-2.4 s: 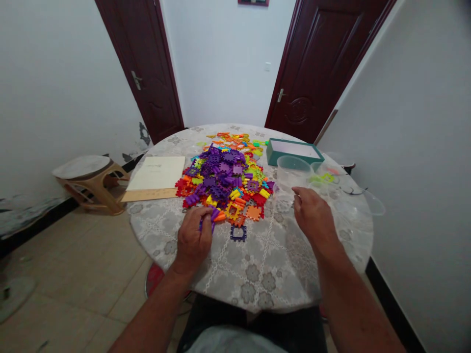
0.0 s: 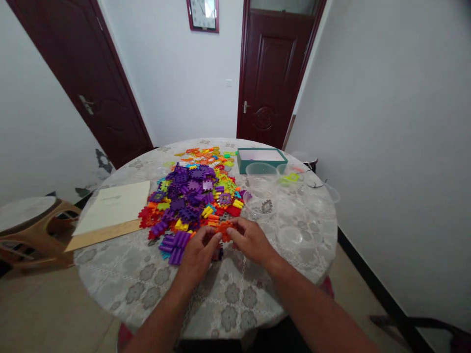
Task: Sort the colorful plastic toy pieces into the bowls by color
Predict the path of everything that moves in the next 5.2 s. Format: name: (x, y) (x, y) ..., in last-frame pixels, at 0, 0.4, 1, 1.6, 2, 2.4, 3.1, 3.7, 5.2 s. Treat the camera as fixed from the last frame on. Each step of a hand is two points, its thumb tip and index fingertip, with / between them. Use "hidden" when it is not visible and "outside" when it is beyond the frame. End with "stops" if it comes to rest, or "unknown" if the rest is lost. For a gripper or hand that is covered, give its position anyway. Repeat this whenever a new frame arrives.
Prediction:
orange square tile: (225, 230) (295, 190) (287, 206) stops
orange toothed piece: (216, 228) (294, 190) (287, 205) stops
purple ridged block: (179, 247) (179, 247) (179, 247) (195, 245) (212, 226) (207, 231) (215, 218) (216, 222) (252, 149)
purple ridged block: (168, 243) (168, 243) (168, 243) (190, 249) (187, 238) (196, 236) (214, 222) (216, 226) (251, 153)
left hand: (223, 233)/(220, 236) (197, 249)/(199, 245) (176, 261)/(168, 243) (198, 255)/(196, 239) (191, 243)/(189, 234) (204, 242)/(200, 242) (190, 242)/(188, 243) (190, 236)/(194, 237) (175, 260)/(180, 253)
right hand: (229, 229)/(225, 227) (298, 192)/(296, 190) (257, 217)/(253, 213) (206, 243)/(197, 234) (214, 228)/(211, 224) (209, 232)/(208, 234) (222, 214)/(218, 217) (220, 215)/(216, 216) (246, 152)/(252, 151)

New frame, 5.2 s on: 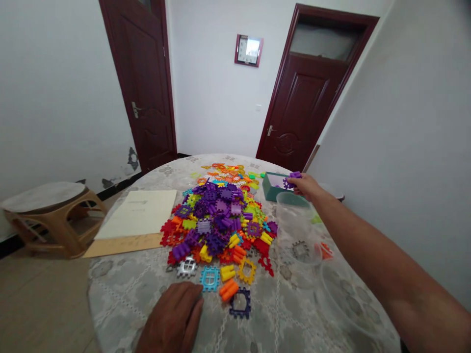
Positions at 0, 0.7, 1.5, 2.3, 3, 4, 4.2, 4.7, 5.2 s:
orange double-tube block: (229, 289) (229, 289) (246, 279) (255, 269) (249, 274) (307, 213) (318, 218) (321, 248) (321, 248)
yellow double-tube block: (227, 273) (227, 273) (227, 273) (227, 263) (228, 265) (232, 268) stops
left hand: (199, 303)/(205, 292) (202, 303)/(208, 294) (211, 301)/(217, 290) (225, 273)/(228, 263) (225, 276)/(229, 263) (230, 278)/(232, 268) stops
right hand: (283, 180)/(290, 180) (277, 184)/(276, 181) (245, 284)/(242, 280) (257, 267)/(252, 261) (254, 281)/(246, 266) (313, 216)/(305, 207) (324, 221)/(315, 210) (337, 234)/(327, 224) (309, 221)/(301, 215)

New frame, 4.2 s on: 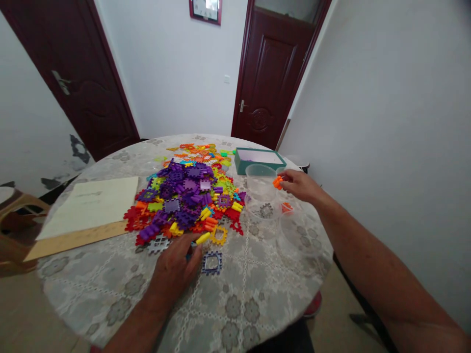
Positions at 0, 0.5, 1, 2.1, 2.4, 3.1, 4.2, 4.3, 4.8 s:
orange double-tube block: (278, 182) (282, 208) stops
yellow double-tube block: (203, 238) (203, 239) (203, 239) (207, 242) (206, 243) (219, 240) (220, 234) (219, 235) (211, 247)
left hand: (200, 245)/(202, 237) (201, 246)/(202, 237) (200, 246)/(202, 237) (203, 249)/(206, 239) (202, 251)/(206, 240) (183, 246)/(189, 236) (191, 237)/(187, 227) stops
right hand: (283, 184)/(276, 177) (294, 193)/(287, 187) (273, 187)/(266, 183) (260, 223)/(258, 220) (264, 217)/(259, 214) (219, 246)/(215, 240) (221, 240)/(215, 227) (221, 240)/(214, 226) (216, 251)/(208, 238)

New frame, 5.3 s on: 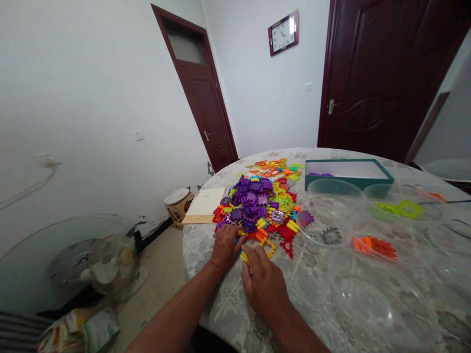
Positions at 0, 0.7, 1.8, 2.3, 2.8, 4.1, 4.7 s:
yellow double-tube block: (245, 258) (258, 250) (253, 249) (255, 248) (270, 245) (328, 207) (328, 207)
yellow double-tube block: (241, 232) (239, 231) (231, 227) (234, 227) (263, 240) (326, 198) (326, 198)
left hand: (243, 236)/(243, 231) (235, 235)/(239, 231) (228, 230)/(230, 226) (233, 229)/(230, 227) (256, 239)/(260, 237) (223, 209)/(227, 207) (226, 218)/(231, 211)
right hand: (247, 264)/(241, 247) (259, 257)/(253, 248) (254, 254)/(249, 249) (256, 252)/(248, 243) (263, 240)/(263, 234) (326, 189)/(326, 182) (247, 234)/(246, 221)

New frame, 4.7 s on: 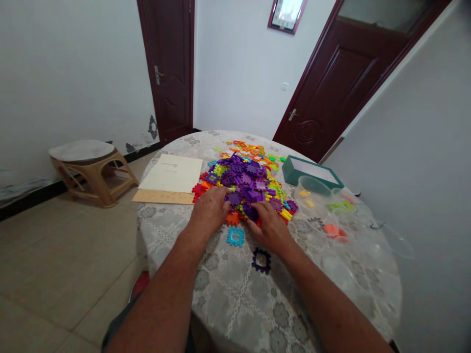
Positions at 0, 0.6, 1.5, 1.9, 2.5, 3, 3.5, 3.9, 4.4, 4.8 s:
dark purple square tile: (250, 211) (253, 215) (239, 205) (245, 209) (242, 216) (247, 209) (252, 210) (257, 215) (262, 215) (273, 218)
purple square tile: (233, 198) (246, 208) (238, 202) (243, 207) (241, 213) (244, 207) (250, 207) (258, 210) (274, 197) (275, 217)
purple window tile: hidden hidden (283, 199) (283, 199) (279, 210) (315, 164) (305, 166) hidden hidden hidden
left hand: (226, 201)/(232, 194) (255, 207)/(250, 200) (245, 193)/(246, 192) (251, 197)/(252, 195) (247, 205)/(248, 199) (247, 213)/(245, 196) (253, 213)/(251, 197) (264, 217)/(261, 208) (264, 219)/(262, 203) (270, 213)/(266, 201)
right hand: (250, 222)/(248, 207) (250, 223)/(254, 214) (264, 211)/(266, 207) (268, 210)/(270, 207) (265, 210)/(263, 209) (311, 170)/(311, 164) (285, 190)/(279, 183) (263, 220)/(254, 213) (278, 197)/(279, 205) (281, 217)/(281, 225)

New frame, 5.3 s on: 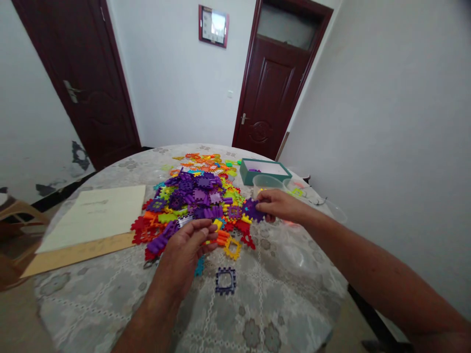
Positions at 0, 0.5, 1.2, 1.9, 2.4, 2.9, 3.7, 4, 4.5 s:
dark purple square tile: (253, 209) (259, 170) hidden hidden hidden hidden hidden hidden hidden
purple square tile: (252, 207) (255, 169) hidden hidden hidden hidden hidden hidden hidden
yellow square frame: (233, 248) (233, 248) (233, 248) (233, 248) (231, 249) (231, 244) (230, 236) (229, 237) (212, 253)
lime green square frame: hidden (201, 245) (201, 245) (201, 245) (201, 245) (202, 250) (186, 279) stops
left hand: (213, 230)/(210, 224) (196, 221)/(193, 218) (184, 216)/(183, 213) (170, 219)/(172, 215) (173, 228)/(176, 223) (198, 264)/(204, 250) (193, 258)/(197, 261) (188, 250)/(193, 249) (202, 255)/(206, 255)
right hand: (256, 210)/(257, 209) (268, 167)/(267, 165) (311, 271)/(301, 264) (257, 267)/(247, 253) (226, 252)/(226, 247) unknown

